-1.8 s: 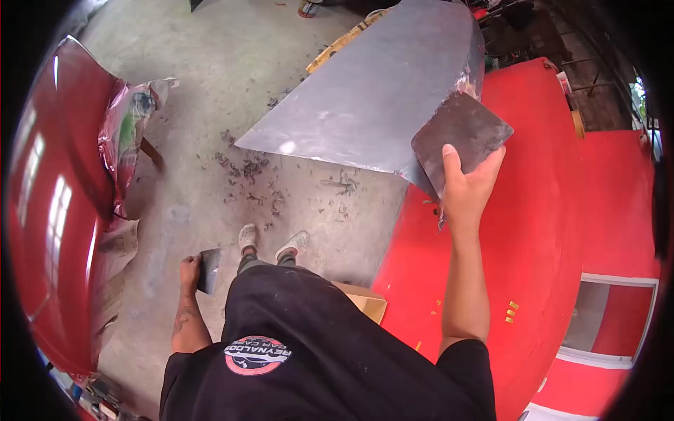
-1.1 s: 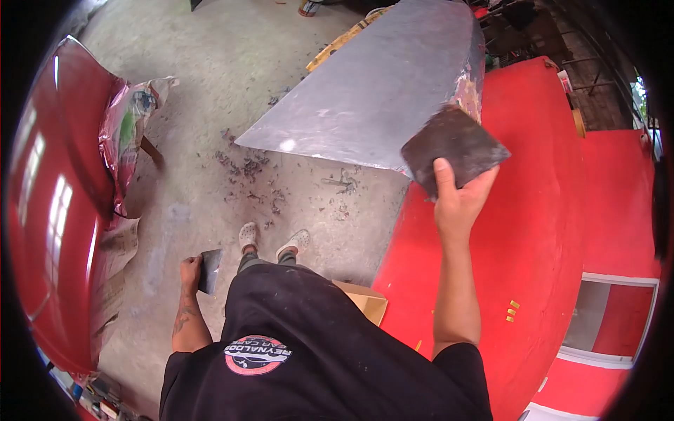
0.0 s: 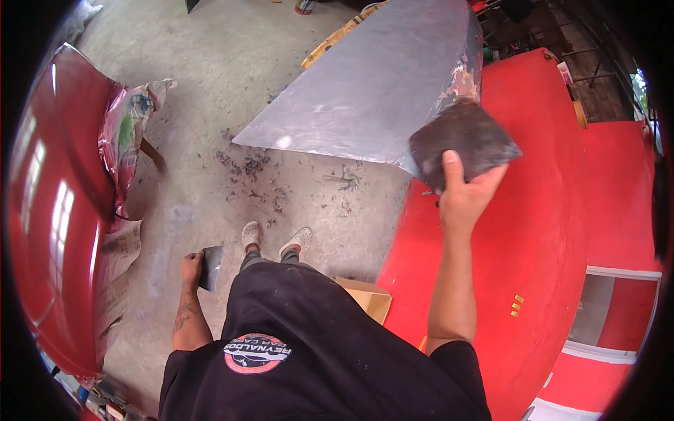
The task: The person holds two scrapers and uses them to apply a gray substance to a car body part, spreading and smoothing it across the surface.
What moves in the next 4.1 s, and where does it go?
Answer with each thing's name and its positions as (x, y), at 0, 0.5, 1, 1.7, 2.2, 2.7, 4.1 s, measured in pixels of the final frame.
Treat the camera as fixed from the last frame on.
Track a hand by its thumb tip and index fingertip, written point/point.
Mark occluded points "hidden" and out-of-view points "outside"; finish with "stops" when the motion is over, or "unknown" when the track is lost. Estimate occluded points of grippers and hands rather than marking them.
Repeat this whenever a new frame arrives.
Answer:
dark square metal scraper: (463, 143) (464, 142) (467, 153) (422, 207) (425, 193) (383, 185) (411, 194)
right hand: (450, 151)/(483, 134) (451, 150)/(480, 135) (458, 163)/(491, 146) (423, 222)/(431, 215) (420, 196)/(436, 198) (389, 192)/(394, 190) (401, 198)/(414, 199)

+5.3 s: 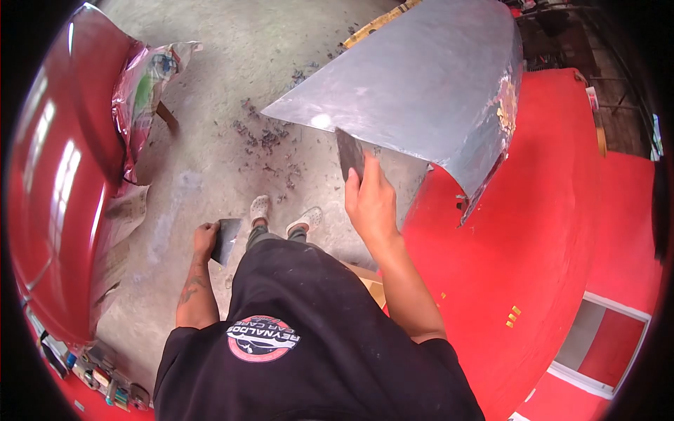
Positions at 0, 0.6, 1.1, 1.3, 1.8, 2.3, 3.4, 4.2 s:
dark square metal scraper: (351, 156) (375, 152) (360, 189) (392, 193) (378, 185) (360, 175) (367, 175) (371, 195)
gray metal scraper with red mark: (224, 241) (225, 243) (215, 252) stops
left hand: (216, 222)/(216, 229) (216, 225)/(215, 232) (205, 234)/(206, 242) stops
right hand: (358, 173)/(369, 158) (372, 166)/(394, 144) (360, 196)/(366, 192) (400, 193)/(396, 180) (390, 185)/(380, 163) (369, 176)/(362, 153) (379, 184)/(363, 155) (384, 200)/(372, 179)

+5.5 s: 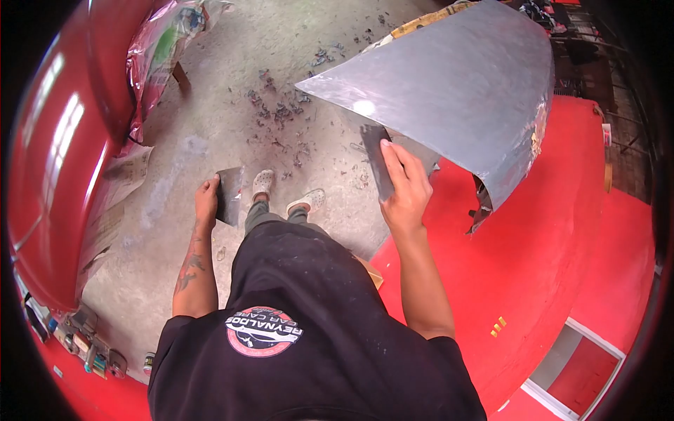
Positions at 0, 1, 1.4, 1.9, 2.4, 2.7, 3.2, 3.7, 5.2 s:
dark square metal scraper: (378, 161) (444, 151) (398, 183) (383, 164) (367, 170) (435, 185) (493, 190) (349, 165) (366, 187)
gray metal scraper with red mark: (229, 196) (227, 201) (222, 203) (224, 203) (223, 205) (221, 206) (222, 204) (228, 185) (303, 200)
left hand: (216, 174)/(219, 187) (214, 180)/(218, 193) (210, 182)/(214, 196) (212, 182)/(215, 196) (212, 185)/(215, 199) (209, 187)/(214, 200) (212, 185)/(214, 199) (218, 168)/(224, 175) (307, 173)/(299, 173)
right hand: (391, 176)/(384, 144) (430, 154)/(432, 143) (403, 192)/(399, 168) (396, 178)/(388, 147) (378, 186)/(368, 159) (427, 192)/(432, 184) (497, 196)/(519, 178) (350, 171)/(368, 145) (360, 200)/(362, 186)

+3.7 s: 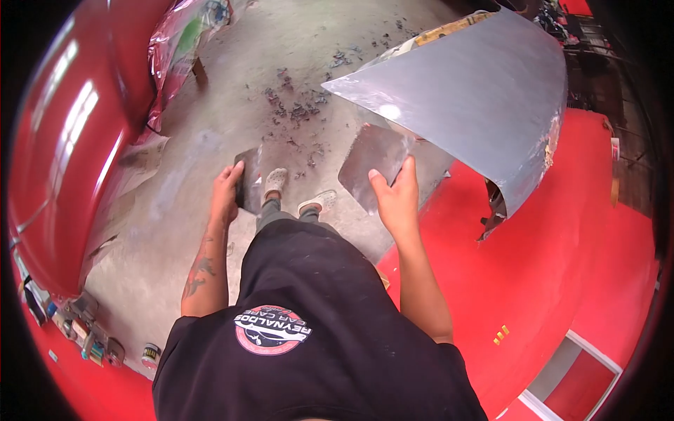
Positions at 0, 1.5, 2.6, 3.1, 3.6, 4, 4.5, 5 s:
dark square metal scraper: (374, 166) (390, 189) (371, 209) (379, 199) (382, 179) (369, 168) (358, 165) (359, 222)
gray metal scraper with red mark: (249, 180) (327, 198) (329, 198) (320, 198) (340, 232) (351, 232) (350, 216) (345, 200)
left hand: (239, 162)/(245, 170) (333, 172)/(324, 171) (338, 178)/(325, 172) (327, 163)/(321, 169) (358, 205)/(344, 213) (365, 206)/(354, 212) (357, 182)/(346, 190) (351, 165)/(343, 175)
right hand: (374, 172)/(392, 149) (384, 201)/(386, 187) (368, 218)/(364, 207) (380, 205)/(383, 192) (379, 169)/(363, 160) (367, 160)/(344, 151) (353, 174)/(334, 165) (360, 187)/(345, 190)

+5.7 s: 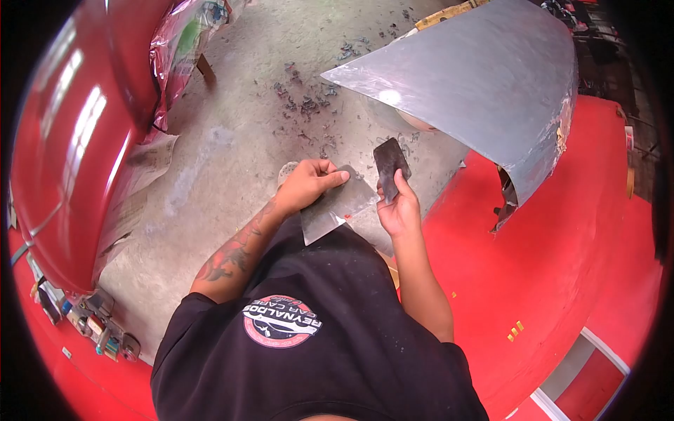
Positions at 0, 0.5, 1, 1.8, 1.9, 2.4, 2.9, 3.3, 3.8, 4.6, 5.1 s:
dark square metal scraper: (392, 168) (410, 182) (381, 175) (424, 205) (417, 209) (522, 223) (529, 209) (530, 205) (537, 208) (540, 200) (528, 197)
gray metal scraper with red mark: (338, 204) (329, 193) (338, 197) (301, 177) (300, 177) (303, 177) stops
left hand: (346, 174)/(337, 184) (327, 160)/(324, 169) (338, 168)/(334, 168) (292, 143)/(292, 153) (293, 143)/(293, 155) (297, 143)/(297, 154) (296, 144)/(297, 155) (303, 144)/(302, 156) (304, 144)/(304, 156) (302, 145)/(302, 155) (298, 145)/(298, 155)
right hand: (401, 169)/(391, 166) (407, 190)/(414, 175) (400, 187)/(388, 170) (423, 209)/(427, 199) (421, 210)/(424, 200) (528, 230)/(543, 218) (538, 209)/(552, 190) (537, 205)/(551, 183) (543, 206)/(555, 186) (547, 199)/(559, 176) (538, 196)/(549, 172)

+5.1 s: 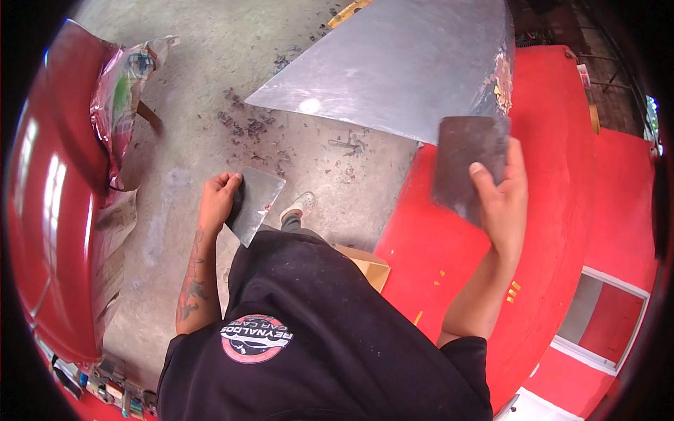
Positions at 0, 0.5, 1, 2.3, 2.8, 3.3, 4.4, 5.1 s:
dark square metal scraper: (471, 168) (477, 159) (497, 124) (502, 119) (501, 122) (499, 137) (411, 208) (468, 196)
gray metal scraper with red mark: (254, 204) (253, 207) (254, 208) (252, 209) (253, 208) (253, 209) (249, 210) (243, 218)
right hand: (482, 164)/(488, 136) (487, 155)/(495, 118) (501, 118)/(506, 93) (501, 123)/(520, 109) (505, 125)/(524, 117) (500, 142)/(522, 137) (413, 219)/(418, 208) (474, 206)/(480, 202)

